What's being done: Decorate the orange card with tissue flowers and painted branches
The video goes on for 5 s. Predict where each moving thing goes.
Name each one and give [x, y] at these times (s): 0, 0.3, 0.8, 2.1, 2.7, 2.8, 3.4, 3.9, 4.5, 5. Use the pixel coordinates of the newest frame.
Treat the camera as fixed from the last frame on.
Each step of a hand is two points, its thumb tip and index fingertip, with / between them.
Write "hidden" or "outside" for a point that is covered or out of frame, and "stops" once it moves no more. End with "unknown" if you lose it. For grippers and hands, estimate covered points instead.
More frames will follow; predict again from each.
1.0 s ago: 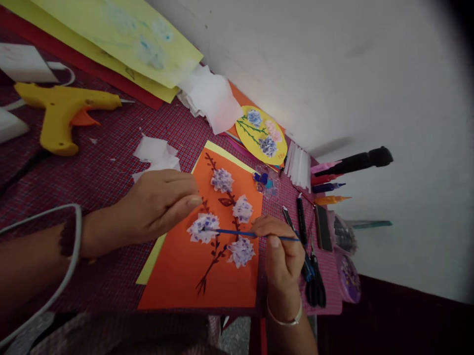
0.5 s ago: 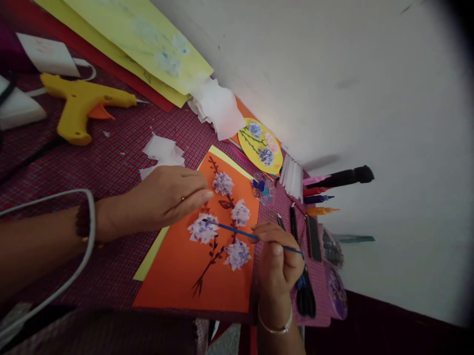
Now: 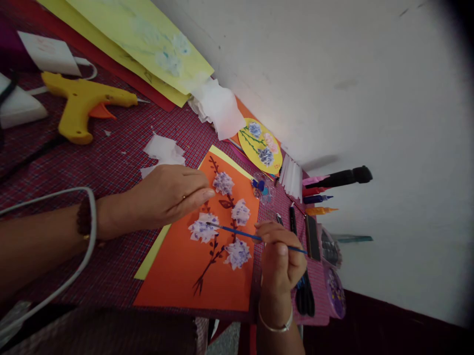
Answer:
thin blue paintbrush: [254, 237] [248, 234] [266, 240] [249, 210] [252, 211] [253, 211] [254, 217] [257, 221] [253, 227] [267, 214]
left hand: [213, 192]/[195, 204] [212, 190]/[193, 202] [204, 174]/[181, 188] [206, 174]/[190, 185] [208, 179]/[193, 186] [209, 182]/[191, 187] [202, 192]/[188, 195] [200, 192]/[186, 194] [200, 195]/[187, 196] [201, 196]/[187, 197]
right hand: [278, 241]/[261, 242] [268, 239]/[253, 238] [280, 240]/[263, 242] [270, 208]/[260, 210] [269, 207]/[258, 209] [278, 209]/[268, 209] [286, 209]/[271, 211] [286, 215]/[269, 214] [277, 218]/[261, 219] [296, 205]/[287, 212]

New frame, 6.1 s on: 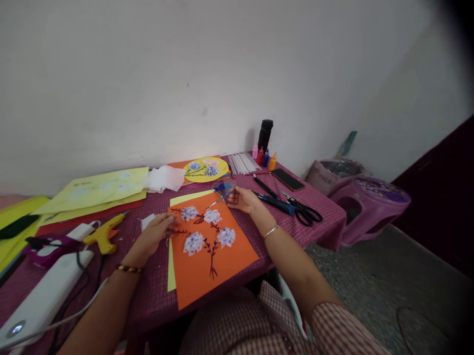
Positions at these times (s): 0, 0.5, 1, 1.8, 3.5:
orange card with tissue flowers: [208, 242] [208, 242] [204, 241] [211, 225] [140, 192]
thin blue paintbrush: [221, 199] [222, 195] [218, 199] [235, 178] [240, 168]
left hand: [176, 217]/[175, 219] [184, 196]/[182, 194] [191, 197]/[187, 196] [190, 183]/[185, 184] [119, 204]/[121, 199]
right hand: [234, 188]/[232, 191] [235, 188]/[233, 189] [231, 192]/[230, 193] [242, 174]/[235, 177] [248, 164]/[243, 163]

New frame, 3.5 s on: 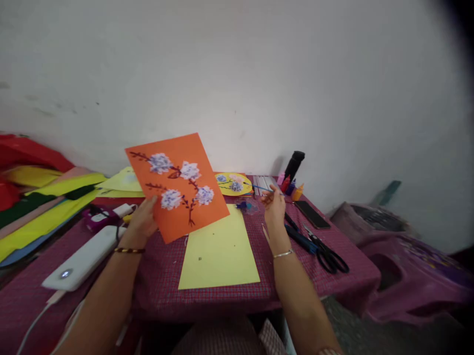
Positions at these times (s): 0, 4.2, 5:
orange card with tissue flowers: [179, 188] [189, 206] [200, 213]
thin blue paintbrush: [266, 189] [260, 193] [250, 198]
left hand: [160, 194]/[162, 191] [173, 208]/[175, 201] [185, 213]/[182, 206]
right hand: [276, 187]/[270, 185] [262, 189]/[257, 193] [253, 195]/[250, 199]

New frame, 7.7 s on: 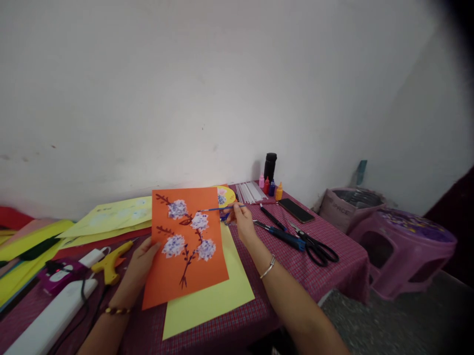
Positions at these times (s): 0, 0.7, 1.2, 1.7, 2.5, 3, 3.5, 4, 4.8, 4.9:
thin blue paintbrush: [221, 208] [221, 213] [221, 210] [239, 209] [237, 208] [220, 215] [220, 216] [221, 215] [221, 214] [219, 211]
right hand: [234, 203]/[230, 207] [229, 207]/[226, 211] [237, 203]/[233, 207] [245, 203]/[241, 207] [242, 204]/[239, 208] [230, 207]/[226, 212] [229, 208]/[225, 212] [229, 208]/[225, 212] [232, 208]/[228, 211] [233, 207]/[229, 210]

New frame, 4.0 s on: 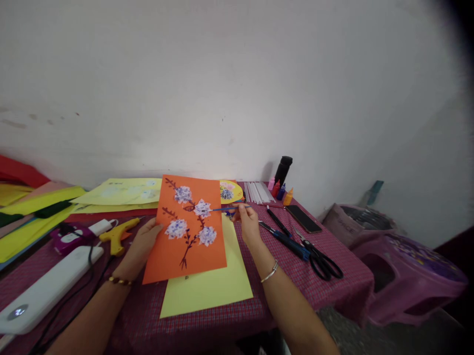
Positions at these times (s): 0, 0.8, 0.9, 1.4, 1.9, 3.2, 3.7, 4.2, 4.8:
thin blue paintbrush: [230, 209] [230, 208] [229, 205] [226, 210] [224, 212] [228, 209] [220, 213] [236, 205] [235, 210]
right hand: [239, 204]/[234, 207] [242, 204]/[237, 207] [244, 203]/[238, 206] [236, 206]/[230, 208] [231, 210]/[225, 210] [239, 206]/[233, 208] [226, 212]/[221, 212] [253, 201]/[248, 205] [250, 202]/[248, 208]

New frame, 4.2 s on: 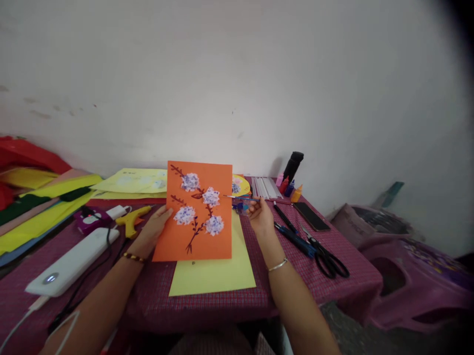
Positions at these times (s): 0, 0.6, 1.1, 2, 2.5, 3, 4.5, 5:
thin blue paintbrush: [243, 198] [242, 202] [240, 200] [246, 196] [249, 187] [249, 187] [240, 199] [240, 200]
right hand: [260, 195]/[255, 199] [257, 196]/[254, 201] [255, 195]/[252, 199] [263, 194]/[259, 195] [264, 193]/[261, 193] [267, 193]/[263, 193] [262, 193]/[255, 198] [261, 194]/[254, 198]

